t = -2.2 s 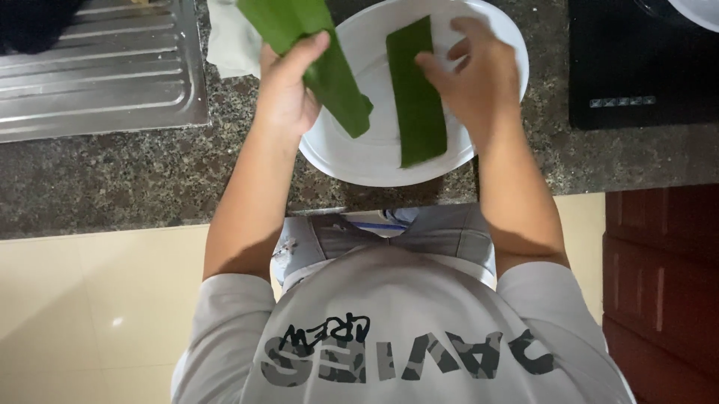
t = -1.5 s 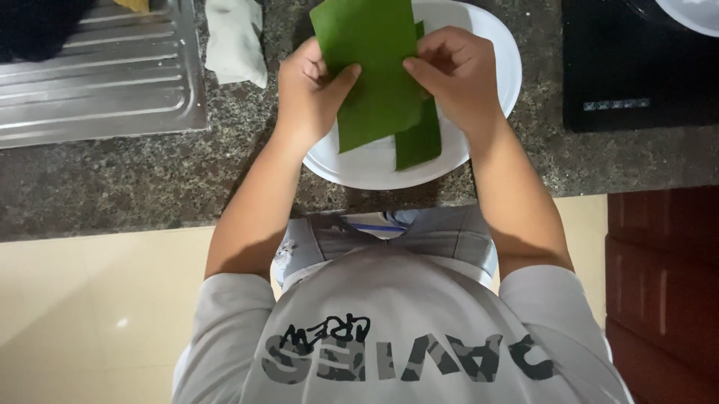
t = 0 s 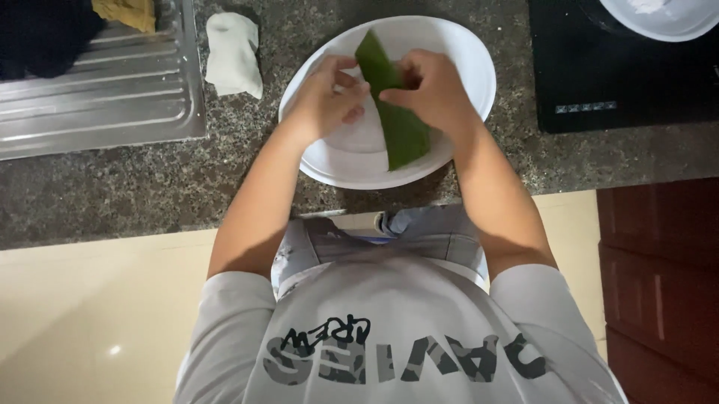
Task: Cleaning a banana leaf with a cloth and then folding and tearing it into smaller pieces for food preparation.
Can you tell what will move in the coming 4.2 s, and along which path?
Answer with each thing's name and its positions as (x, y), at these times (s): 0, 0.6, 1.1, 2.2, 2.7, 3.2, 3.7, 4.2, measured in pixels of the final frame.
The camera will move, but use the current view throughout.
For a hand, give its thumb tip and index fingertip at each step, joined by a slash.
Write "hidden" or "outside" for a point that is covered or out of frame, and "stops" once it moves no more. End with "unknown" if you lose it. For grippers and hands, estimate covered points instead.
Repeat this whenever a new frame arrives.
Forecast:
banana leaf strip with squarish end: (391, 99) (361, 50) (311, 32) (366, 94) (371, 104) (362, 88) (366, 86) (368, 83)
banana leaf strip with slanted ends: (398, 101) (399, 50) (430, 40) (399, 72) stops
left hand: (367, 84)/(359, 63) (358, 71)/(346, 89) (307, 42)/(301, 6) (352, 69)/(364, 56) (345, 78)/(364, 79) (360, 80)/(360, 58) (359, 73)/(354, 38) (360, 76)/(356, 42)
right hand: (382, 94)/(406, 85) (406, 48)/(423, 72) (437, 30)/(433, 13) (394, 70)/(398, 60) (412, 72)/(391, 83) (409, 62)/(389, 48) (389, 73)/(402, 88) (390, 74)/(402, 82)

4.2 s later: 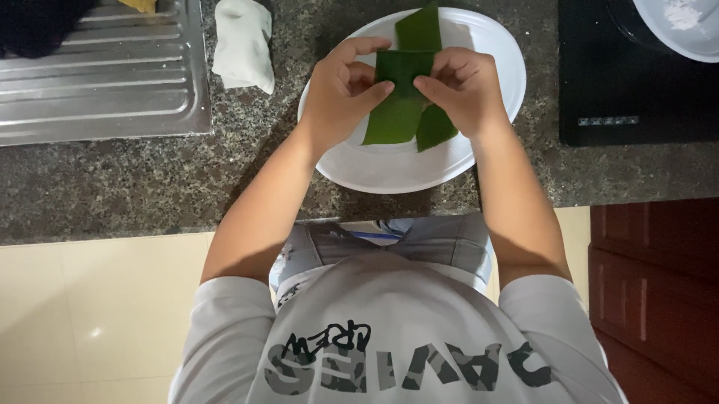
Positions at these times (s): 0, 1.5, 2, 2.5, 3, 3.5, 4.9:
banana leaf strip with squarish end: (399, 90) (398, 94) (393, 100) (392, 104) (393, 103) (394, 99) (391, 115)
left hand: (392, 82)/(389, 44) (392, 83)/(388, 37) (393, 87)/(393, 52) (392, 75)/(394, 84) (391, 73)/(394, 76) (390, 75)/(364, 98) (396, 81)/(398, 89)
right hand: (417, 78)/(431, 88) (412, 84)/(426, 86) (406, 96)/(422, 104) (404, 102)/(421, 106) (405, 97)/(422, 103) (410, 93)/(419, 90) (409, 86)/(411, 91)

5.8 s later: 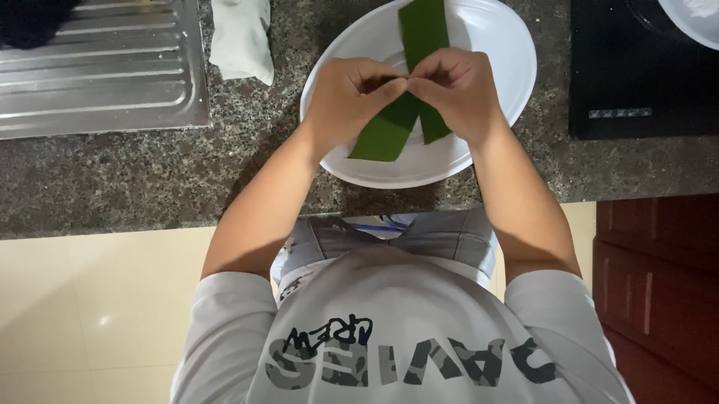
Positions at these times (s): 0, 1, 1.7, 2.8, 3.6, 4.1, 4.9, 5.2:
banana leaf strip with squarish end: (390, 117) (392, 87) (392, 109) (391, 99) (380, 70) (389, 65) (433, 85) (441, 38)
left hand: (401, 77)/(402, 93) (403, 87)/(366, 103) (402, 105)/(365, 114) (399, 96)/(366, 110) (389, 68)/(377, 90) (395, 79)/(403, 66) (405, 134)/(428, 69) (418, 95)/(410, 39)
right hand: (408, 79)/(413, 85) (424, 66)/(430, 77) (410, 77)/(422, 88) (419, 73)/(435, 82) (457, 45)/(450, 71) (419, 74)/(426, 42) (495, 16)/(492, 20) (511, 13)/(508, 19)

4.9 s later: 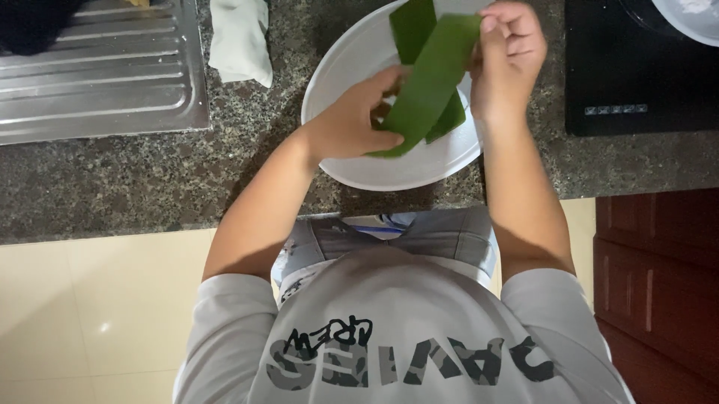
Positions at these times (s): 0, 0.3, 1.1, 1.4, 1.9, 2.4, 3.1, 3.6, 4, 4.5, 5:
banana leaf strip with squarish end: (429, 84) (436, 38) (391, 73) (404, 90) (405, 88) (400, 83) (397, 88) (396, 88) (398, 96) (401, 89) (396, 99)
left hand: (402, 133)/(424, 69) (414, 94)/(406, 39) (376, 59)/(380, 40) (386, 70)/(396, 57) (389, 72)/(394, 59) (397, 81)/(398, 58) (398, 84)/(401, 80) (390, 74)/(394, 75) (389, 72)/(373, 79) (378, 62)/(375, 67) (397, 82)/(396, 89)
right hand: (488, 16)/(486, 20) (504, 13)/(502, 19) (414, 75)/(426, 45) (433, 62)/(435, 62) (445, 61)/(429, 55) (423, 67)/(425, 65) (409, 76)/(411, 80) (414, 72)/(425, 67) (410, 70)/(418, 75) (422, 64)/(431, 66) (417, 76)/(419, 68)

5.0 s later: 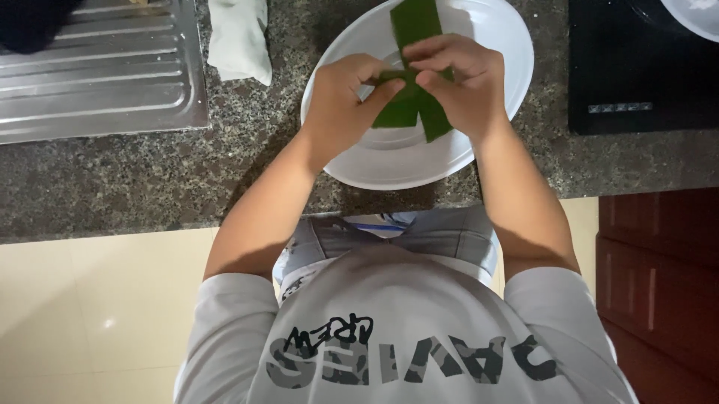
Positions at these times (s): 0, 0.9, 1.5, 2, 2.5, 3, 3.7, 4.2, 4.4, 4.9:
banana leaf strip with squarish end: (397, 98) (394, 112) (394, 118) (391, 122) (390, 110) (393, 97) (391, 86) (423, 78) (415, 83) (403, 92)
left hand: (397, 80)/(396, 87) (402, 86)/(407, 90) (404, 95)/(402, 99) (403, 98)/(392, 111) (399, 84)/(402, 87) (393, 76)/(389, 89) (383, 60)/(389, 78) (395, 80)/(407, 71) (387, 76)/(402, 70) (380, 71)/(382, 91)
right hand: (418, 74)/(419, 65) (403, 89)/(411, 73) (403, 90)/(412, 87) (399, 81)/(410, 95) (415, 83)/(423, 74) (422, 67)/(445, 72) (417, 81)/(419, 44) (445, 42)/(453, 52) (447, 47)/(449, 50) (424, 79)/(422, 63)

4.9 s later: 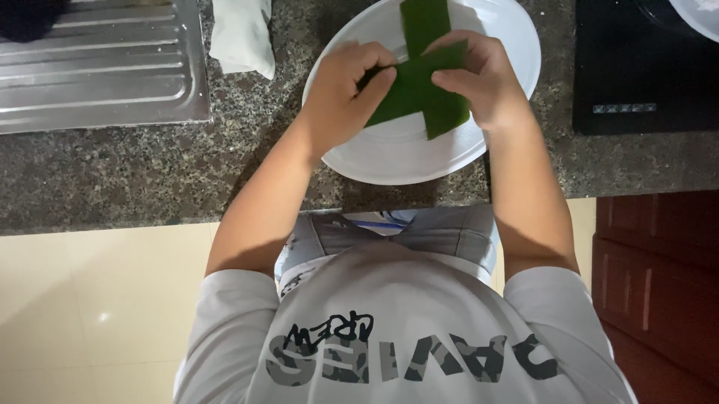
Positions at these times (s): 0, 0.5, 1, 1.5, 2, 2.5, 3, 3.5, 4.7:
banana leaf strip with squarish end: (411, 88) (399, 92) (393, 107) (399, 100) (364, 61) (400, 84) (411, 61) (403, 87) (382, 92)
left hand: (389, 65)/(390, 86) (398, 68)/(402, 73) (411, 73)/(408, 59) (403, 66)/(396, 78) (347, 24)/(348, 35) (393, 59)/(397, 42) (387, 52)/(397, 52) (385, 52)/(401, 58) (373, 51)/(379, 57)
right hand: (432, 75)/(430, 58) (427, 69)/(421, 55) (415, 68)/(418, 84) (412, 71)/(417, 86) (432, 64)/(425, 66) (422, 78)/(419, 28) (441, 61)/(455, 56) (434, 56)/(431, 58) (418, 80)/(421, 91)

